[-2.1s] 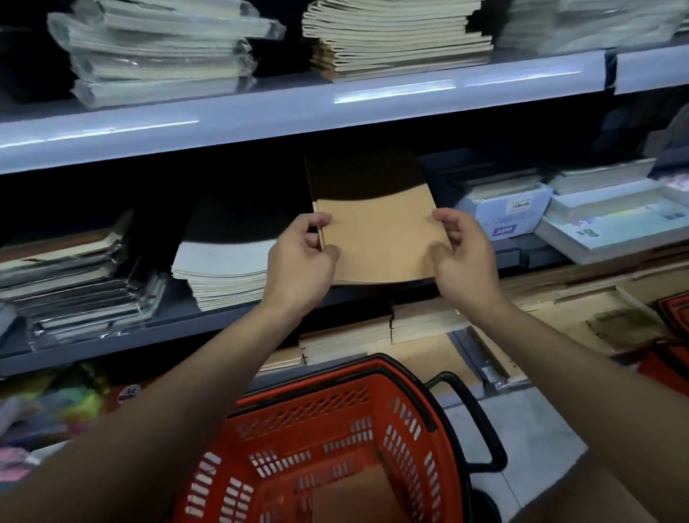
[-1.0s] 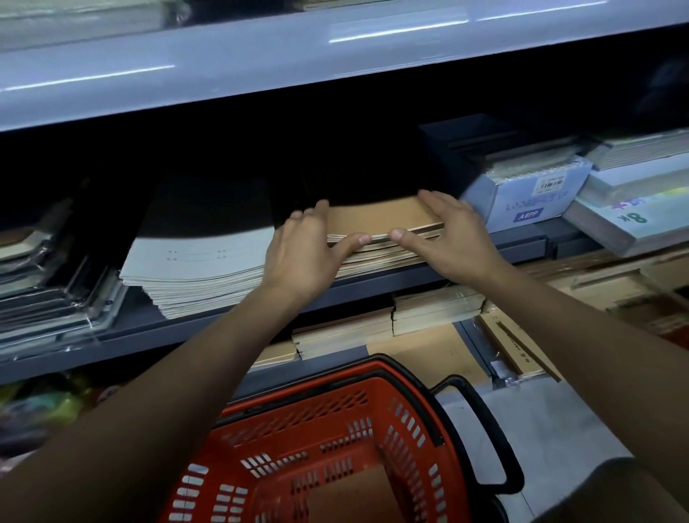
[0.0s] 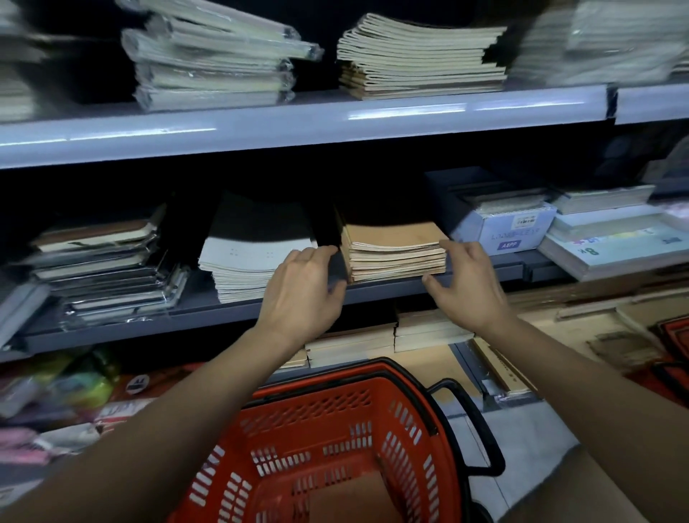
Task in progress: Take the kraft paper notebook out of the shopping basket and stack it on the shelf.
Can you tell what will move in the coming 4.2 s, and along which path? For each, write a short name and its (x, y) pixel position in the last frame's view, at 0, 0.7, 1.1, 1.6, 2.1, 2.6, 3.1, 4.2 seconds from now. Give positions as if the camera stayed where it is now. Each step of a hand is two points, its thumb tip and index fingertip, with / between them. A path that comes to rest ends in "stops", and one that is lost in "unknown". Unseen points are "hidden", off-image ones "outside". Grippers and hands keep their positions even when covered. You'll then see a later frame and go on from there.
kraft paper notebook bundle: (351, 500) (351, 500) (351, 500) (350, 520) (350, 519) (345, 512) (344, 480) (361, 381)
left hand: (341, 276)/(331, 243) (283, 385)/(281, 353) (297, 453)/(297, 426) (322, 516)/(305, 521) (328, 513)/(309, 522) (311, 512)/(301, 510) (321, 482)/(317, 480) (295, 423)/(315, 405)
right hand: (427, 277)/(443, 242) (356, 385)/(360, 355) (364, 462)/(372, 443) unknown

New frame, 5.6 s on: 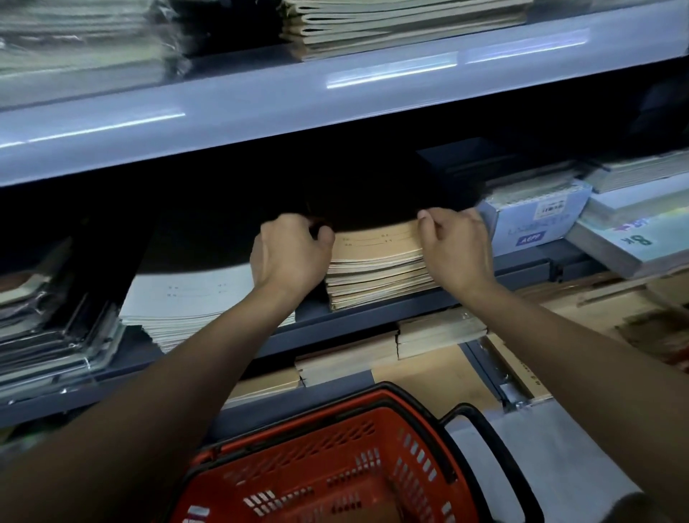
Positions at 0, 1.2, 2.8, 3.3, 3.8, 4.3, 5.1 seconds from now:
kraft paper notebook bundle with printed title: (366, 514) (366, 514) outside (368, 510) (357, 488) (358, 452) (352, 294)
left hand: (322, 224)/(317, 247) (228, 385)/(231, 336) outside (308, 510)/(310, 512) (291, 513)/(294, 516) outside (267, 359)/(278, 335)
right hand: (429, 213)/(423, 237) (389, 330)/(405, 297) (375, 512)/(379, 518) (374, 500)/(380, 511) (373, 507)/(369, 519) (404, 497)/(383, 478) (426, 365)/(417, 341)

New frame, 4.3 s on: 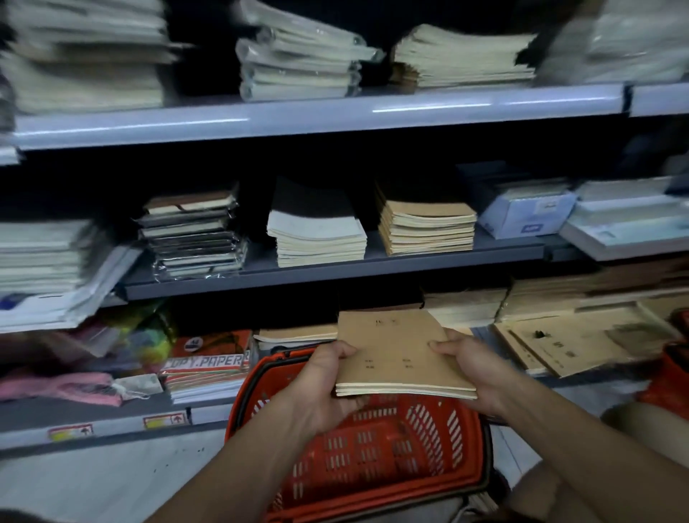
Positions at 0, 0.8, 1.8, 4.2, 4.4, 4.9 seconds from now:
kraft paper notebook bundle with printed title: (396, 350) (418, 225) (412, 204) (427, 218) stops
left hand: (359, 355)/(371, 355) (379, 235)/(383, 228) (376, 196)/(388, 198) (156, 200)/(176, 214) (153, 205)/(171, 220) (133, 240)/(146, 239)
right hand: (433, 345)/(420, 339) (459, 247)/(455, 239) (447, 197)/(453, 208) (230, 190)/(219, 209) (230, 191)/(230, 210) (237, 221)/(243, 228)

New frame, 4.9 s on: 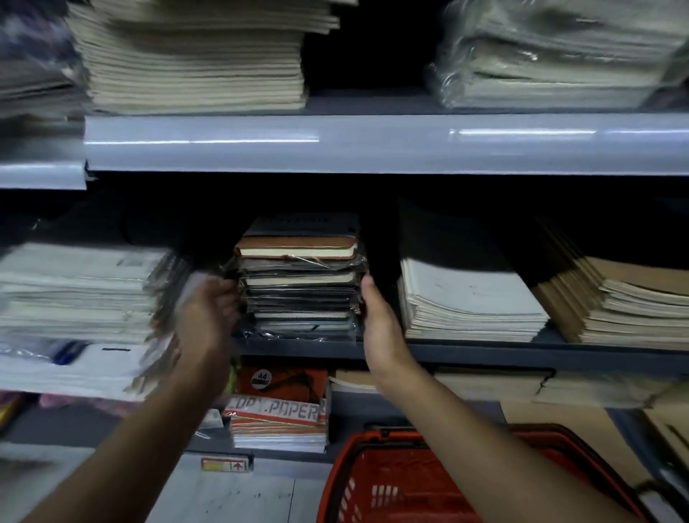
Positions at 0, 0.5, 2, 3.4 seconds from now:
kraft paper notebook bundle with printed title: (630, 266) (630, 266) (630, 266) (598, 262)
left hand: (219, 283)/(237, 285) (432, 306)/(407, 271) (444, 301)/(431, 307) (601, 263)/(585, 271)
right hand: (364, 274)/(357, 272) (548, 300)/(553, 278) (577, 336)/(548, 316) outside/(684, 283)

